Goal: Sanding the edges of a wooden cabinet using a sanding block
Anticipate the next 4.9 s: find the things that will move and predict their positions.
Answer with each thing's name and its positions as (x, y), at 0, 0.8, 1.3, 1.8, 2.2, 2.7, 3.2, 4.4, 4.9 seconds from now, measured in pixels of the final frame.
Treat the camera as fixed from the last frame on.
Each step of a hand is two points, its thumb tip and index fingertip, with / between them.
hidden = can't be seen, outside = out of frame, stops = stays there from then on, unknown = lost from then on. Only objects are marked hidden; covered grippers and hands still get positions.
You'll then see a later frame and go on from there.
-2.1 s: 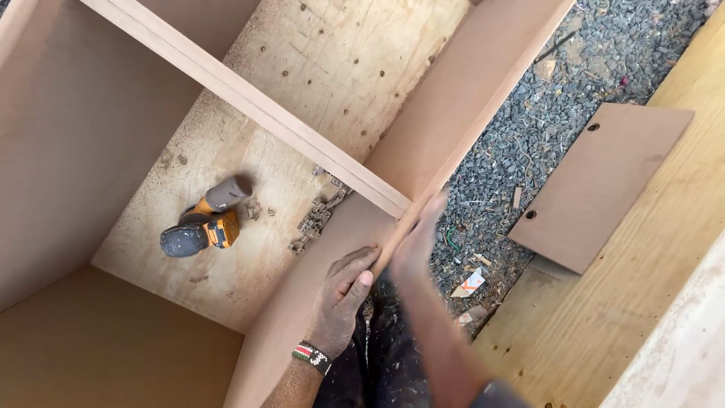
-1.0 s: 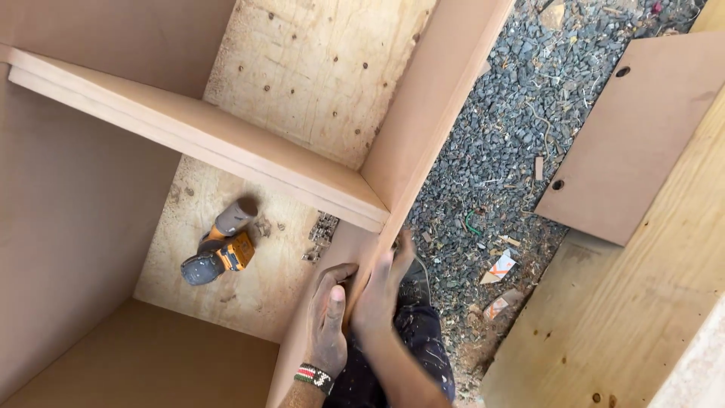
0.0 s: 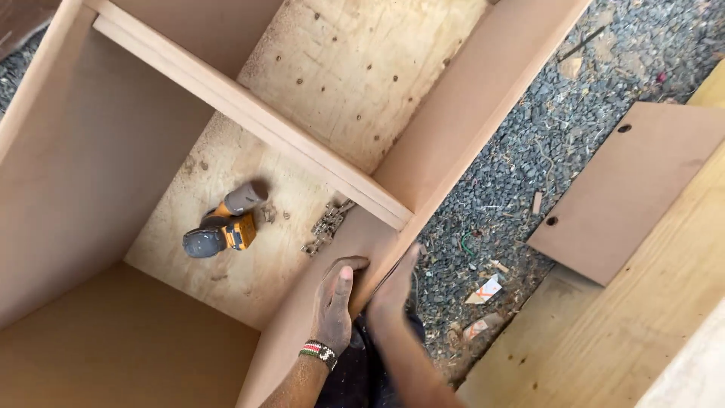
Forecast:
grey sanding block with teal edge: (391, 272) (440, 231) (410, 279) (411, 267) (379, 304) (400, 277) hidden hidden (379, 280)
left hand: (346, 273)/(368, 270) (290, 304)/(317, 300) (286, 311)/(317, 299) (278, 308)/(311, 298) (275, 330)/(291, 328) (401, 302)/(377, 277) (372, 335)/(364, 320) (280, 394)/(284, 365) (301, 381)/(294, 361)
right hand: (421, 250)/(392, 242) (435, 223)/(412, 227) (422, 292)/(414, 251) (405, 286)/(383, 263) (385, 323)/(356, 292) (409, 355)/(399, 341) (405, 298)/(392, 279) (359, 370)/(316, 365) (393, 308)/(361, 298)

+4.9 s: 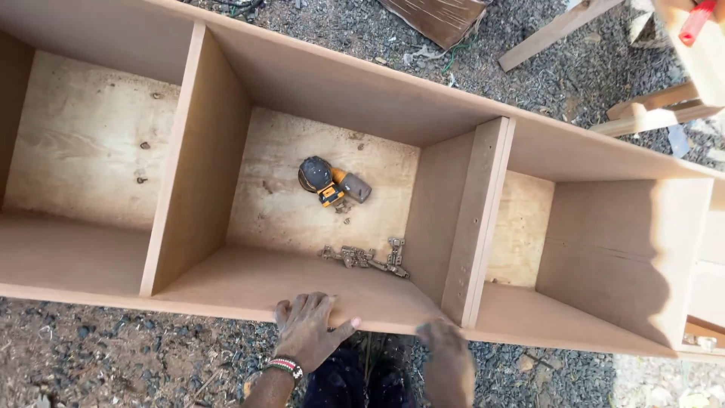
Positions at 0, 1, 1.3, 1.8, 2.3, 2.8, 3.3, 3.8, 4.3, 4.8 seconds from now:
grey sanding block with teal edge: (439, 335) (447, 351) (524, 354) (497, 367) (517, 362) (578, 373) (528, 364) (479, 363) (521, 366) (474, 345)
left hand: (356, 325)/(335, 308) (410, 356)/(405, 326) (470, 375)/(468, 331) (449, 339)/(444, 332) (448, 341)/(435, 334) (452, 342)/(442, 336) (429, 329)/(433, 321) (405, 299)/(400, 308) (404, 303)/(395, 311) (410, 300)/(401, 311)
right hand: (426, 357)/(412, 330) (424, 364)/(429, 328) (527, 372)/(512, 336) (499, 368)/(487, 350) (511, 373)/(492, 361) (573, 391)/(544, 367) (527, 379)/(506, 350) (483, 372)/(458, 351) (508, 373)/(500, 362) (482, 348)/(481, 320)

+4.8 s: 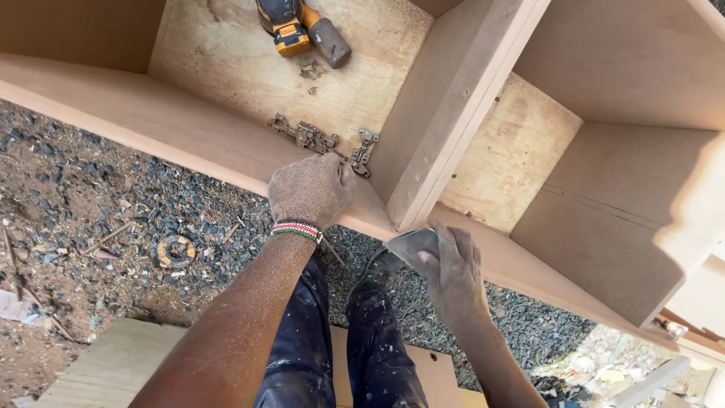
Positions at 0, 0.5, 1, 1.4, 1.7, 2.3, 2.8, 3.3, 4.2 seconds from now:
grey sanding block with teal edge: (415, 247) (397, 236) (405, 249) (273, 176) (419, 242) (299, 182) (244, 159) (399, 213) (323, 183)
left hand: (348, 166)/(335, 181) (327, 251)/(335, 260) (386, 271)/(397, 261) (272, 202)/(283, 188) (401, 255)/(405, 243) (289, 220)/(291, 219) (260, 144)/(228, 162) (408, 201)/(366, 222) (339, 180)/(308, 166)
right hand: (422, 252)/(435, 221) (389, 250)/(396, 212) (384, 269)/(385, 233) (252, 201)/(242, 157) (414, 285)/(396, 234) (266, 191)/(240, 159) (253, 168)/(237, 139) (390, 221)/(371, 193) (306, 200)/(290, 163)

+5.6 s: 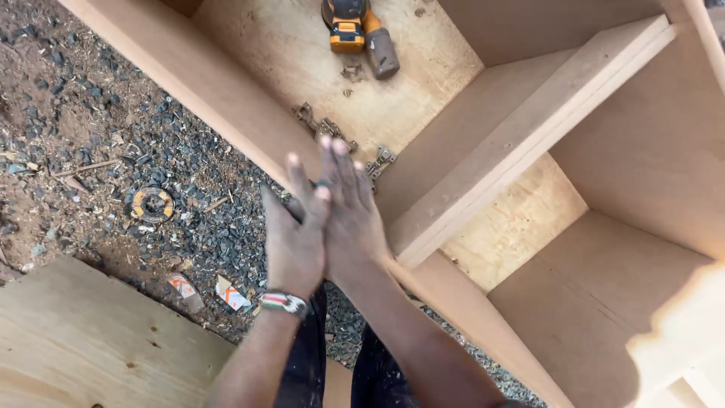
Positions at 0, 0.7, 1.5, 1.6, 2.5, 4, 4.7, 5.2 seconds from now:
grey sanding block with teal edge: (323, 195) (480, 348) (473, 205) (426, 174) (487, 129) (477, 134) (418, 191) (413, 250)
left hand: (331, 195)/(293, 196) (425, 247)/(414, 252) (475, 224)/(458, 190) (437, 188)/(424, 167) (501, 111)/(490, 146) (479, 130)/(486, 127) (431, 189)/(430, 197) (411, 222)/(392, 219)
right hand: (303, 213)/(298, 166) (467, 342)/(512, 307) (507, 181)/(508, 176) (523, 129)/(508, 137) (619, 48)/(649, 61) (600, 53)/(654, 63) (602, 46)/(660, 56) (522, 189)/(533, 187)

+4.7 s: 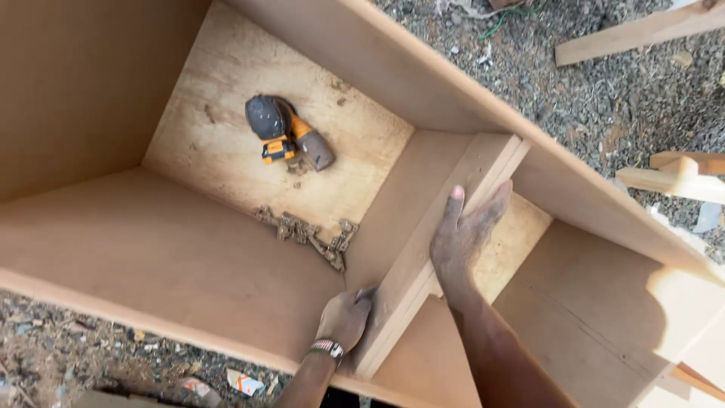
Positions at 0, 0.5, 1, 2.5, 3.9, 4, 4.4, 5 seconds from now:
grey sanding block with teal edge: (364, 298) (358, 377) outside (329, 390) outside outside outside outside
left hand: (372, 298)/(376, 297) (347, 361)/(337, 349) outside/(393, 401) (317, 381)/(317, 374) (361, 395)/(348, 379) (390, 405)/(376, 384) outside/(379, 390) (353, 376)/(344, 367)
right hand: (461, 192)/(513, 183) (430, 315)/(446, 299) outside/(491, 407) outside/(321, 382) outside outside/(430, 407) outside outside/(344, 400)

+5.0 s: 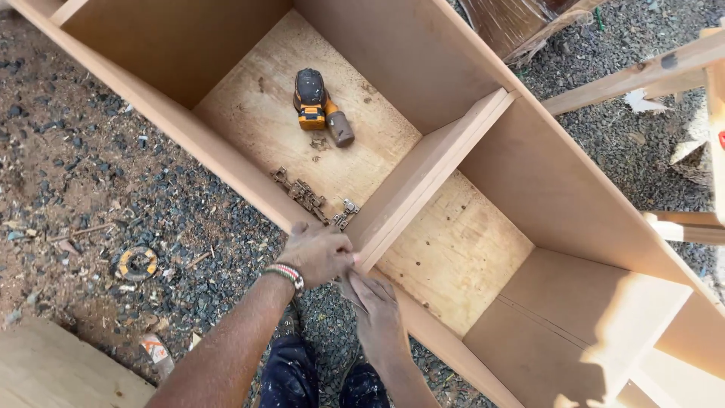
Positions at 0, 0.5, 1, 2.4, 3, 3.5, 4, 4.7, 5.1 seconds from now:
grey sanding block with teal edge: (360, 289) (368, 295) (390, 307) (444, 311) (387, 314) (412, 339) (396, 317) (455, 362) (419, 346)
left hand: (359, 256)/(349, 258) (360, 250)/(356, 267) (342, 263)/(362, 264) (406, 359)/(413, 322) (369, 268)/(357, 256) (350, 261)/(356, 258) (354, 263)/(359, 251) (357, 273)/(353, 261) (347, 274)/(369, 264)
right hand: (356, 300)/(348, 273) (362, 305)/(351, 277) (383, 317)/(376, 288) (438, 319)/(440, 295) (380, 328)/(380, 297) (403, 371)/(401, 311) (394, 346)/(388, 302) (435, 375)/(434, 331) (416, 375)/(395, 329)

